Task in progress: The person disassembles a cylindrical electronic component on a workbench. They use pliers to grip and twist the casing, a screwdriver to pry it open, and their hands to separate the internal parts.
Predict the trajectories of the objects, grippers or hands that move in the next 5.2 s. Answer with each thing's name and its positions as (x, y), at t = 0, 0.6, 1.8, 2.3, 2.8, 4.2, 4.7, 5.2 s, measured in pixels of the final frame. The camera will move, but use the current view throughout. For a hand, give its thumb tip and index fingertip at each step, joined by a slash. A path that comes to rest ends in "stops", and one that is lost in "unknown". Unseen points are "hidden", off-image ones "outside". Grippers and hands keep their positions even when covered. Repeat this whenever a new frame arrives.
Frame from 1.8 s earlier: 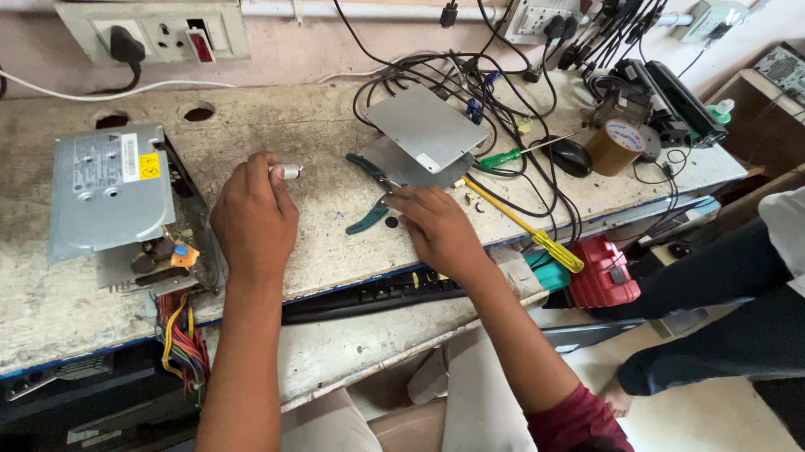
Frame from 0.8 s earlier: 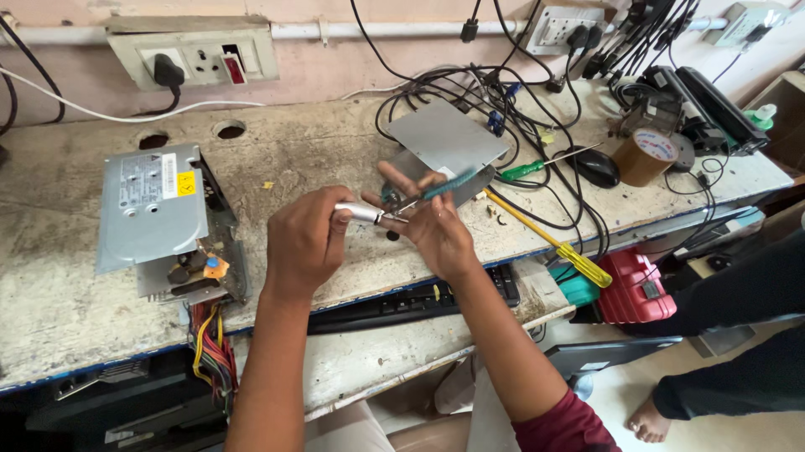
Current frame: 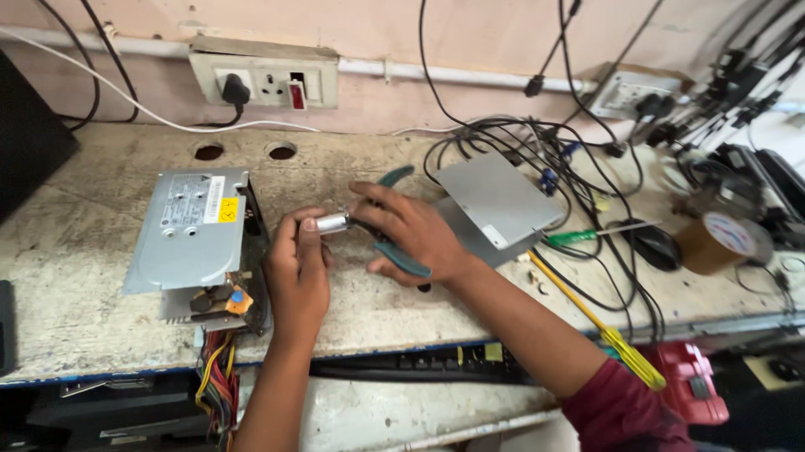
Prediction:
silver cylindrical capacitor: (331, 225) (344, 215) (336, 253) (339, 238) (359, 237) (344, 217) stops
teal-handled pliers: (381, 223) (390, 221) (374, 246) (401, 216) (394, 211) (390, 223) stops
left hand: (312, 221)/(326, 216) (325, 192)/(339, 206) (351, 211)/(352, 244) (349, 208)/(336, 223) (375, 235)/(364, 219) (352, 227)/(348, 205) (347, 233)/(345, 208) (341, 231)/(344, 210)
right hand: (360, 270)/(352, 205) (376, 282)/(371, 193) (374, 271)/(358, 197) (385, 238)/(389, 210) (384, 229)/(379, 198) (393, 254)/(374, 206) (395, 249)/(372, 209) (398, 250)/(371, 209)

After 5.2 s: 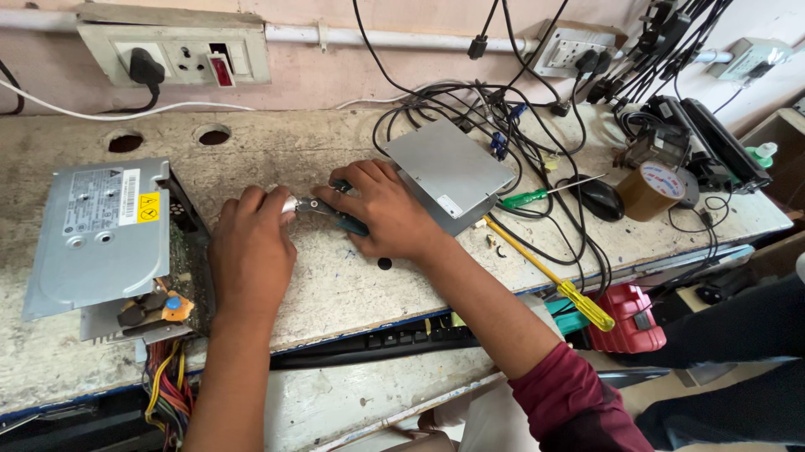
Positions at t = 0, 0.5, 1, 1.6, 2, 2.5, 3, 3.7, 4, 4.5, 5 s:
silver cylindrical capacitor: (287, 206) (285, 206) (283, 206) (279, 206) (277, 208) (291, 204) (278, 192) (295, 191) (309, 197) (296, 192) (298, 192)
teal-handled pliers: (333, 208) (330, 213) (330, 209) (320, 200) (318, 201) (332, 205) (335, 224) stops
left hand: (285, 218)/(285, 194) (284, 219)/(284, 196) (286, 216)/(283, 196) (287, 210)/(278, 205) (287, 208)/(283, 204) (282, 192)/(304, 221) (286, 199)/(281, 185) (293, 200)/(297, 173) (294, 210)/(308, 177) (289, 206)/(294, 175) (292, 207)/(299, 175)
right hand: (350, 232)/(314, 191) (348, 235)/(314, 197) (347, 229)/(313, 194) (345, 218)/(311, 186) (341, 213)/(309, 185) (337, 219)/(323, 173) (330, 243)/(313, 198) (358, 249)/(308, 227) (352, 255)/(318, 244) (355, 248)/(322, 243) (360, 249)/(313, 235)

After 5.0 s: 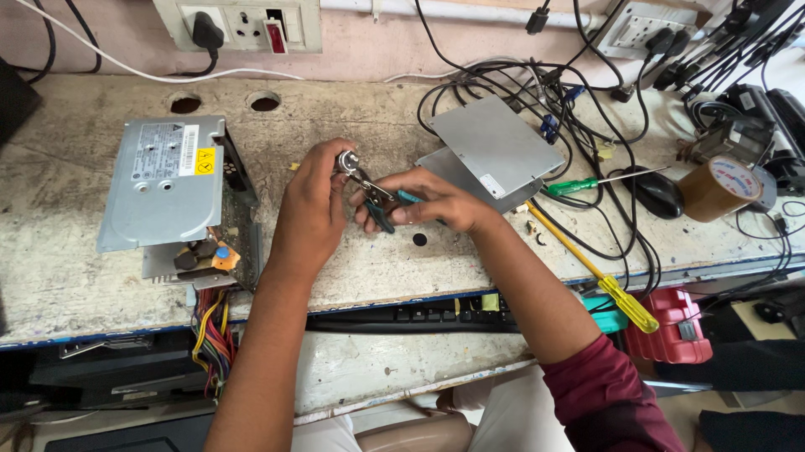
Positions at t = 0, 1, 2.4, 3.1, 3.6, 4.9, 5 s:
silver cylindrical capacitor: (346, 163) (345, 165) (351, 168) (340, 166) (318, 166) (361, 187) (361, 185)
teal-handled pliers: (380, 198) (388, 197) (395, 193) (377, 194) (370, 185) (383, 233) (383, 233)
left hand: (339, 177)/(348, 146) (336, 182)/(344, 146) (346, 184)/(354, 151) (339, 182)/(336, 165) (321, 164)/(324, 174) (358, 179)/(359, 202) (358, 177)/(358, 201)
right hand: (402, 225)/(356, 207) (408, 222)/(362, 204) (430, 211)/(400, 216) (378, 222)/(374, 195) (377, 211)/(358, 152) (373, 185)/(368, 173) (373, 181)/(368, 169)

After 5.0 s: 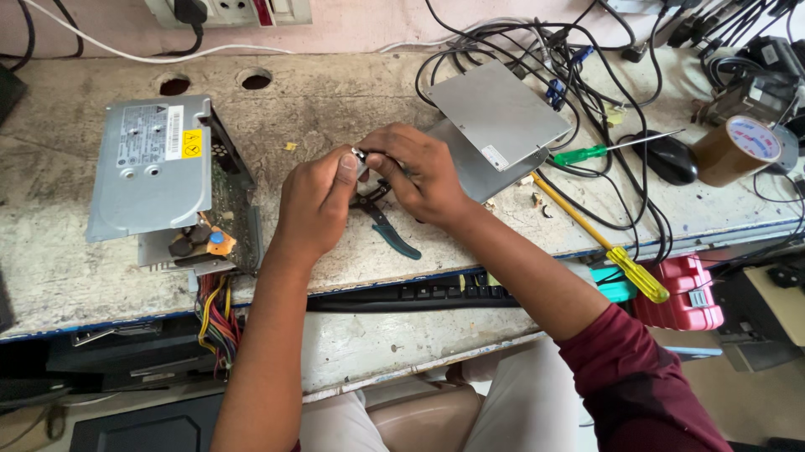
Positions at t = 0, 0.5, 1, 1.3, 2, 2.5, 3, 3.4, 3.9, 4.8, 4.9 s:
silver cylindrical capacitor: (357, 163) (361, 157) (329, 144) (321, 146) (337, 178) (315, 214) (331, 212) (333, 210) (337, 213) stops
green-handled screwdriver: (605, 148) (605, 148) (605, 148) (605, 148) (605, 148) (733, 149) (495, 271) (468, 274) (462, 269) (425, 317) (431, 305)
left hand: (353, 154)/(355, 180) (360, 154)/(360, 174) (317, 141)/(348, 144) (303, 134)/(343, 143) (340, 175)/(355, 179) (301, 213)/(335, 204) (334, 218)/(351, 216) (337, 216)/(349, 214) (347, 216)/(337, 200) (348, 216)/(340, 211) (349, 219)/(342, 210)
right hand: (369, 158)/(363, 146) (377, 145)/(367, 142) (370, 156)/(357, 131) (352, 186)/(354, 171) (602, 182)/(589, 159) (701, 135)/(742, 123) (508, 286)/(617, 297) (478, 287)/(569, 310) (491, 298)/(511, 263) (418, 342)/(469, 395) (438, 321)/(496, 357)

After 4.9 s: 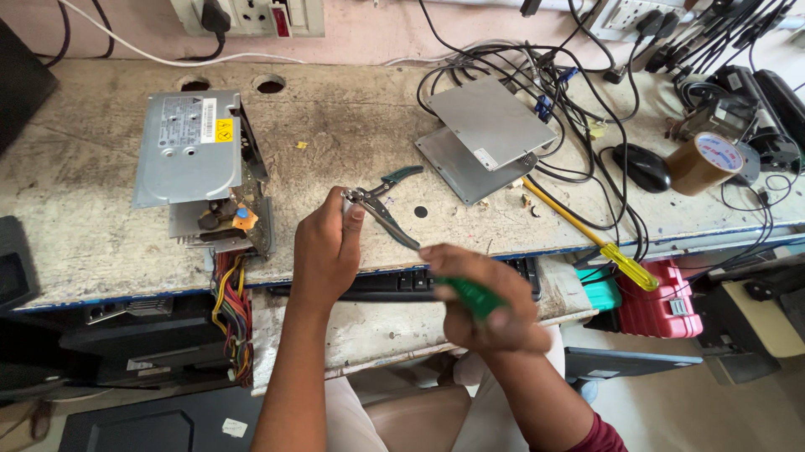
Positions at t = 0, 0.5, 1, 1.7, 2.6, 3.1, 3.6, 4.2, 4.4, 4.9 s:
silver cylindrical capacitor: (351, 202) (352, 203) (354, 206) (356, 210) (355, 209) (353, 207) (354, 209) (354, 216) (352, 219) (358, 224)
green-handled screwdriver: (435, 267) (475, 148) (432, 116) (444, 129) (391, 102) (374, 95) (369, 95) (369, 93) (365, 94) (379, 97)
left hand: (361, 203)/(353, 199) (363, 206)/(352, 194) (366, 207)/(355, 203) (367, 213)/(358, 201) (368, 213)/(353, 203) (367, 212)/(350, 222) (368, 213)/(354, 223) (369, 217)/(360, 221) (369, 220)/(362, 222) (378, 228)/(367, 218)
right hand: (441, 281)/(492, 301) (485, 132)/(546, 105) (436, 88)/(479, 17) (533, 30)/(491, 46) outside/(413, 11) outside/(382, 19) outside/(376, 20) outside/(381, 13) outside/(378, 15) outside/(393, 15)

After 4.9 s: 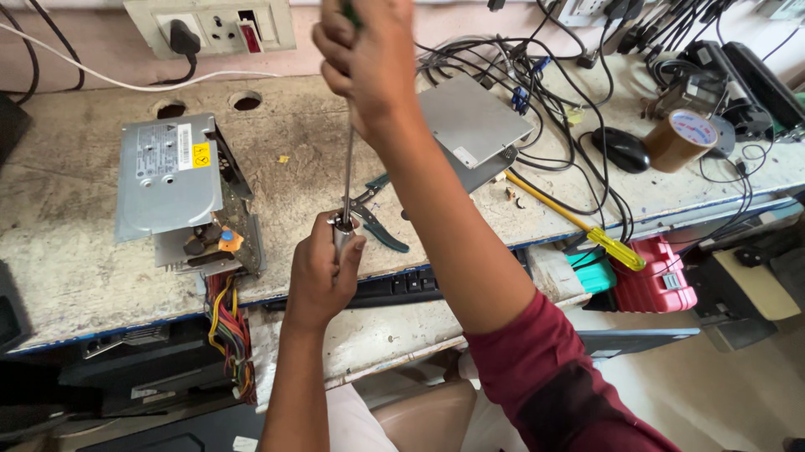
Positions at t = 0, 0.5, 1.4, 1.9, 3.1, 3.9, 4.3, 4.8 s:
silver cylindrical capacitor: (342, 234) (341, 217) (327, 245) (322, 245) (347, 241) (352, 250) (351, 248) (383, 244)
green-handled screwdriver: (350, 107) (433, 159) (398, 135) (425, 146) (627, 304) (492, 235) (442, 210) (431, 197)
left hand: (362, 235)/(351, 226) (361, 224)/(352, 202) (295, 223)/(322, 237) (293, 218)/(329, 240) (332, 227)/(350, 253) (340, 233)/(357, 254) (337, 233)/(355, 247) (375, 239)/(378, 244)
right hand: outside/(354, 25) (570, 110)/(514, 107) (453, 52)/(436, 62) (521, 67)/(487, 73) (626, 318)/(633, 303) (642, 314)/(639, 304) (445, 228)/(469, 231) (441, 229)/(442, 221)

